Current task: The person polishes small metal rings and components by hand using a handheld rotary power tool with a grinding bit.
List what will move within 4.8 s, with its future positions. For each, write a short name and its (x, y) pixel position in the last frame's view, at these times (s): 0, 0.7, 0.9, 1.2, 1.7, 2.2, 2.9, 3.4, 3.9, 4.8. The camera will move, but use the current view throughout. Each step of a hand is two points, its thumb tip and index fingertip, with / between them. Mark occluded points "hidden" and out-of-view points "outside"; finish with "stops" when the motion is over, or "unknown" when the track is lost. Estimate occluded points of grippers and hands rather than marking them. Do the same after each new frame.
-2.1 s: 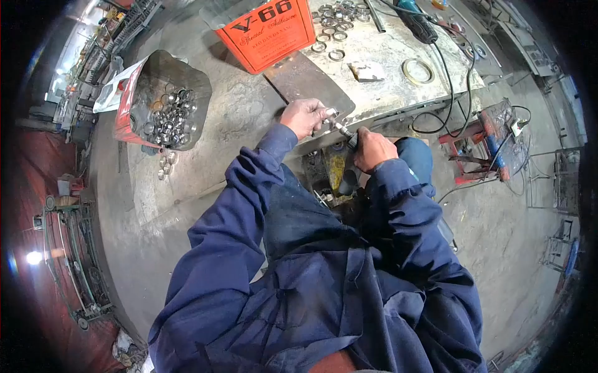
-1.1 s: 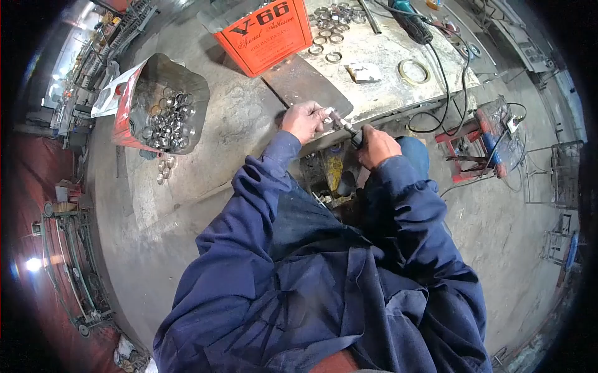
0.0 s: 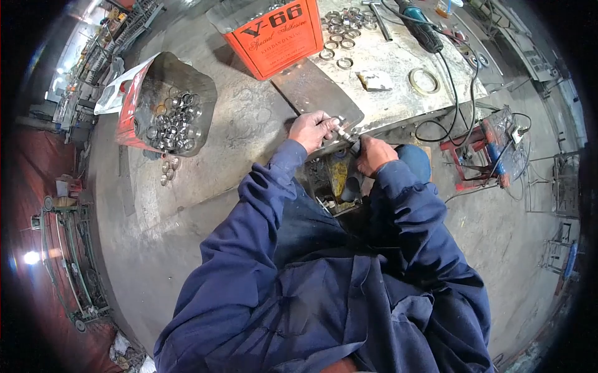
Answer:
green and black die grinder: (357, 147) (385, 155) (402, 143) (476, 172) (450, 197) (368, 209) (345, 212) (336, 211) (336, 211) (364, 239)
worn sandpaper roll: hidden (357, 130) (391, 121) (511, 34) (540, 86) (418, 92) (367, 82) (347, 80) (353, 82) (421, 104)
left hand: (336, 121)/(333, 128) (257, 12)/(251, 17) (260, 17)/(252, 20) (411, 121)/(407, 109) (431, 231)/(430, 171) (357, 150)/(367, 142) (367, 111)/(368, 125) (354, 116)/(356, 130) (353, 120)/(361, 124) (415, 157)/(408, 156)
right hand: (359, 159)/(364, 149) (383, 168)/(393, 153) (397, 157)/(405, 138) (480, 97)/(481, 91) (496, 133)/(495, 122) (372, 152)/(376, 141) (358, 196)/(362, 182) (408, 118)/(400, 114) (374, 104)/(361, 99) (404, 118)/(417, 124)

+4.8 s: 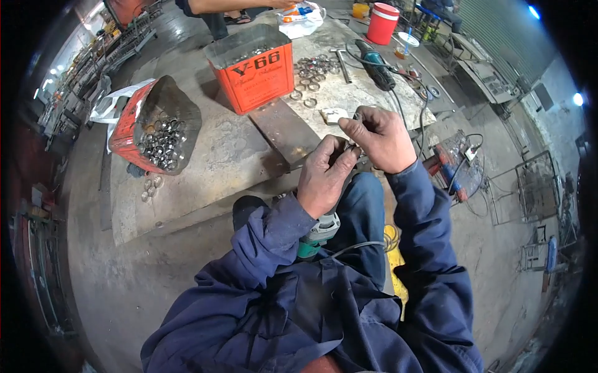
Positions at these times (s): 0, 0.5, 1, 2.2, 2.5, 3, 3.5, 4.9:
green and black die grinder: (324, 219) (334, 219) (317, 204) (302, 197) (297, 195) (297, 194) (300, 195) (292, 196)
left hand: (355, 151)/(352, 154) (375, 159)/(365, 160) (326, 131)/(341, 135) (301, 124)/(312, 135) (296, 123)/(305, 131) (290, 122)/(304, 132) (297, 125)/(303, 130) (285, 123)/(298, 130)
right hand: (346, 127)/(357, 133) (458, 114)/(444, 117) (333, 188)/(327, 181) (327, 195)/(322, 184) (335, 194)/(328, 183) (337, 197)/(332, 186) (336, 198)/(331, 187) (339, 203)/(333, 189)

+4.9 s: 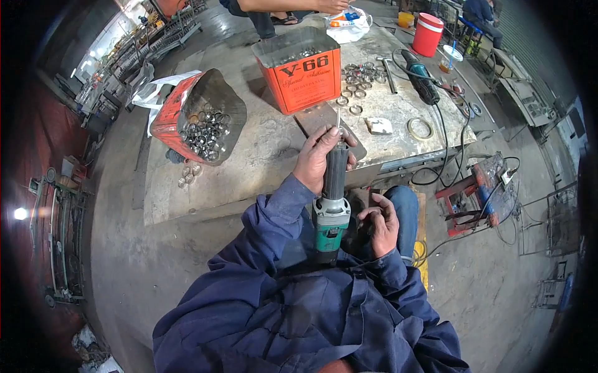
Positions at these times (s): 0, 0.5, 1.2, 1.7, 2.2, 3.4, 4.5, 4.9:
green and black die grinder: (333, 200) (333, 201) (331, 201) (327, 207) (325, 204) (330, 231) (342, 183) (350, 176)
left hand: (333, 128)/(345, 136) (335, 130)/(345, 136) (340, 134)/(345, 139) (324, 127)/(343, 140) (317, 127)/(337, 139) (314, 138)/(320, 133) (341, 128)/(344, 132) (344, 127)/(345, 133)
right hand: (375, 213)/(372, 199) (366, 210)/(367, 200) (367, 212)/(364, 210) (385, 209)/(379, 197) (396, 192)/(395, 182) (251, 201)/(245, 175) (418, 248)/(418, 253) (430, 218)/(431, 219)

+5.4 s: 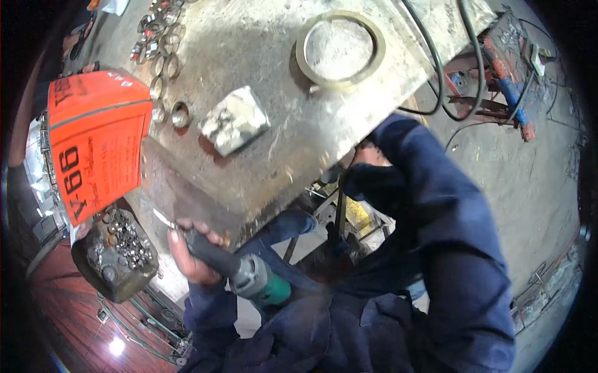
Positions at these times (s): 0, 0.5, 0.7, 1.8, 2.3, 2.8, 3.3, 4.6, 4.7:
green and black die grinder: (241, 271) (223, 251) (220, 249) (233, 284) outside outside outside outside outside
left hand: (168, 233)/(185, 223) (168, 236)/(189, 230) (168, 237)/(190, 231) (164, 233)/(180, 214) outside outside outside outside outside
right hand: (384, 145)/(384, 144) (251, 76)/(251, 76) (223, 73)/(223, 74) (319, 151)/(317, 145) outside outside outside outside outside

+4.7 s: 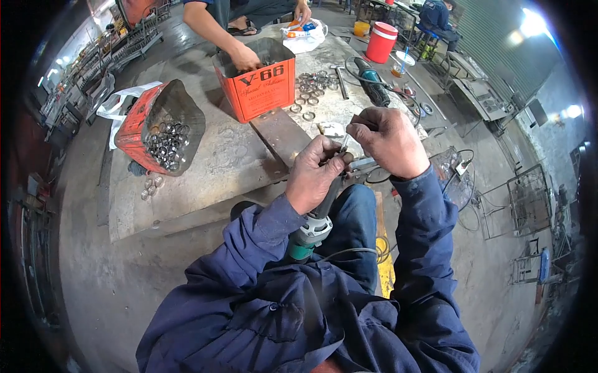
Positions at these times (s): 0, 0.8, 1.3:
left hand: (349, 157)/(342, 155) (331, 150)/(331, 157) (332, 152)/(330, 157)
right hand: (358, 132)/(358, 128) (343, 132)/(345, 135) (348, 132)/(351, 131)

